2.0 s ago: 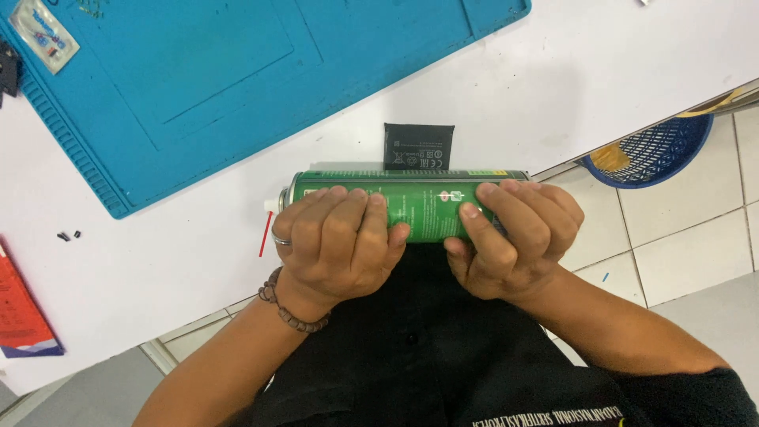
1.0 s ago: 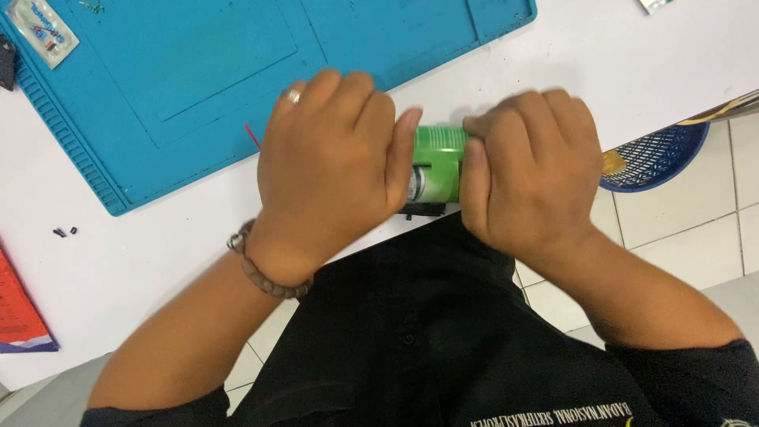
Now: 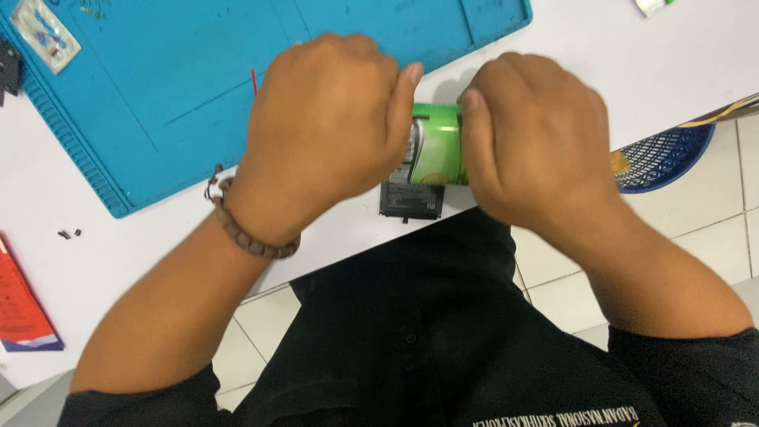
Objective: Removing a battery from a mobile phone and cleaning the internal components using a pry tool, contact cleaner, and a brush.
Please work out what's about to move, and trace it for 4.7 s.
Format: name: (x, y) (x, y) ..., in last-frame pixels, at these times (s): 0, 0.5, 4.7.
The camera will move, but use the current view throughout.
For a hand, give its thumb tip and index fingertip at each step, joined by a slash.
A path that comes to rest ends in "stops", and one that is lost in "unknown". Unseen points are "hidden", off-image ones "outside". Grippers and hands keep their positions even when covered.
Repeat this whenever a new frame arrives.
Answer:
green spray can: (425, 145) (420, 190) outside
left hand: (418, 76)/(371, 110) (400, 197)/(375, 165) (28, 82)/(25, 48)
right hand: (472, 96)/(491, 114) (456, 226)/(469, 182) (249, 8)/outside

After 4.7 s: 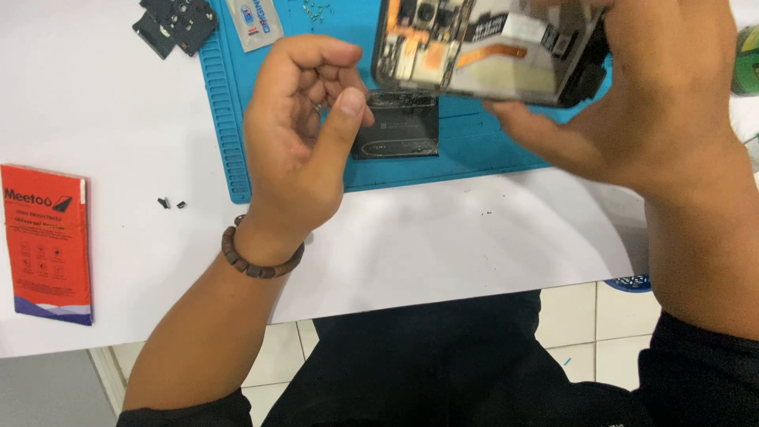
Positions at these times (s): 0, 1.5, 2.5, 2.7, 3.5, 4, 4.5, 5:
opened smartphone: (492, 45) (489, 86) (465, 99) (466, 100) (494, 96) (491, 87) (490, 87) (477, 94)
left hand: (351, 89)/(356, 58) (394, 169)/(332, 52) (426, 175)/(377, 79) (428, 177)/(383, 83) (430, 215)/(400, 163) (432, 182)/(412, 138) (436, 188)/(425, 142) (430, 189)/(421, 121)
right hand: (497, 74)/(554, 2) (512, 138)/(529, 91) (457, 146)/(465, 141) (457, 136)/(462, 146) (452, 155)/(467, 155) (447, 151)/(457, 160) (451, 154)/(458, 163) (440, 155)/(456, 161)

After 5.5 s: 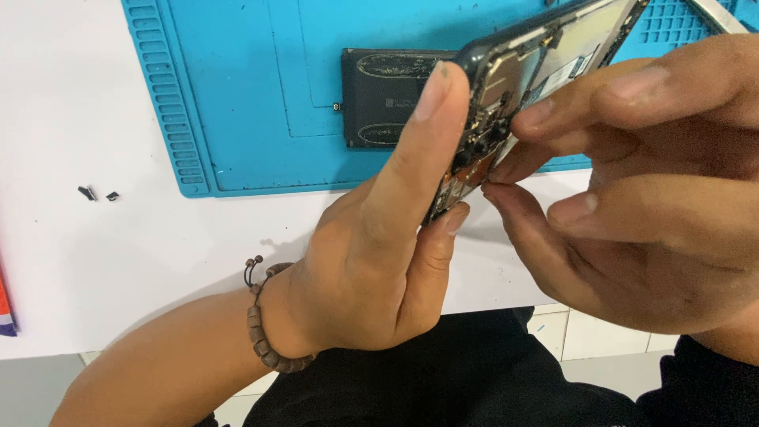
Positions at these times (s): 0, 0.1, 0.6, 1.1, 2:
opened smartphone: (540, 89) (539, 89) (528, 95) stops
left hand: (440, 208)/(441, 107) (445, 208)/(445, 126) (448, 198)/(438, 111) (444, 193)/(435, 104) (446, 194)/(444, 102)
right hand: (504, 189)/(576, 223) (504, 194)/(583, 224) (499, 188)/(537, 231) (518, 277)/(585, 134) (480, 181)/(536, 227)

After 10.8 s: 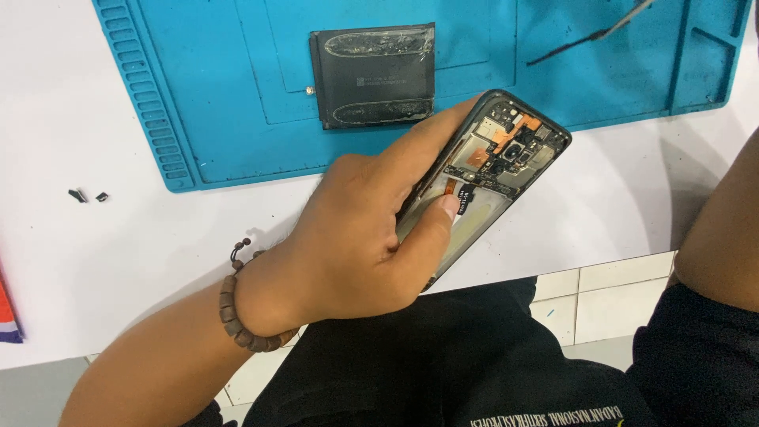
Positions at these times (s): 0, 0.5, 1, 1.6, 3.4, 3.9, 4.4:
opened smartphone: (480, 190) (470, 178) (467, 129) (436, 136) (457, 179) stops
metal tweezers: hidden hidden outside (654, 69) hidden hidden (607, 173)
left hand: (445, 200)/(479, 102) (446, 181)/(464, 85) (447, 172)/(421, 24) (404, 166)/outside (401, 167)/(493, 75) (405, 172)/(485, 73) (407, 168)/(486, 69)

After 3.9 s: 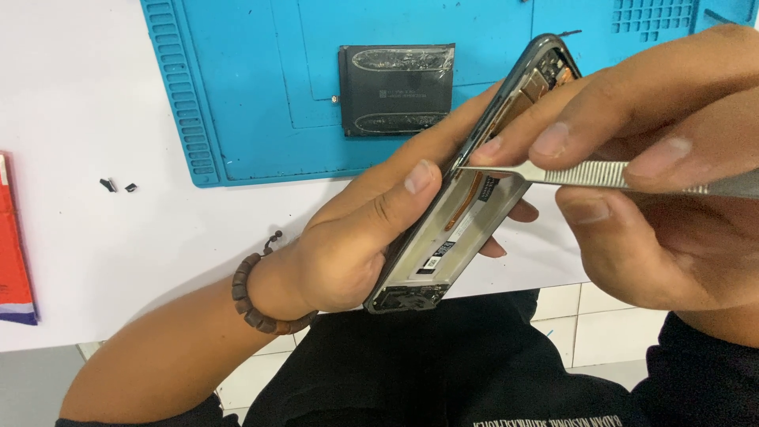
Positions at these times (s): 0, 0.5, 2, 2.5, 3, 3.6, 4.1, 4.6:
metal tweezers: hidden (614, 185) (601, 204) (581, 224) (605, 200) (605, 199) (586, 202) (592, 201)
left hand: (431, 171)/(504, 87) (433, 167)/(504, 83) (436, 170)/(501, 84) (426, 169)/(488, 84) (438, 169)/(502, 86) (446, 170)/(507, 94) (444, 170)/(504, 93) (439, 168)/(496, 93)

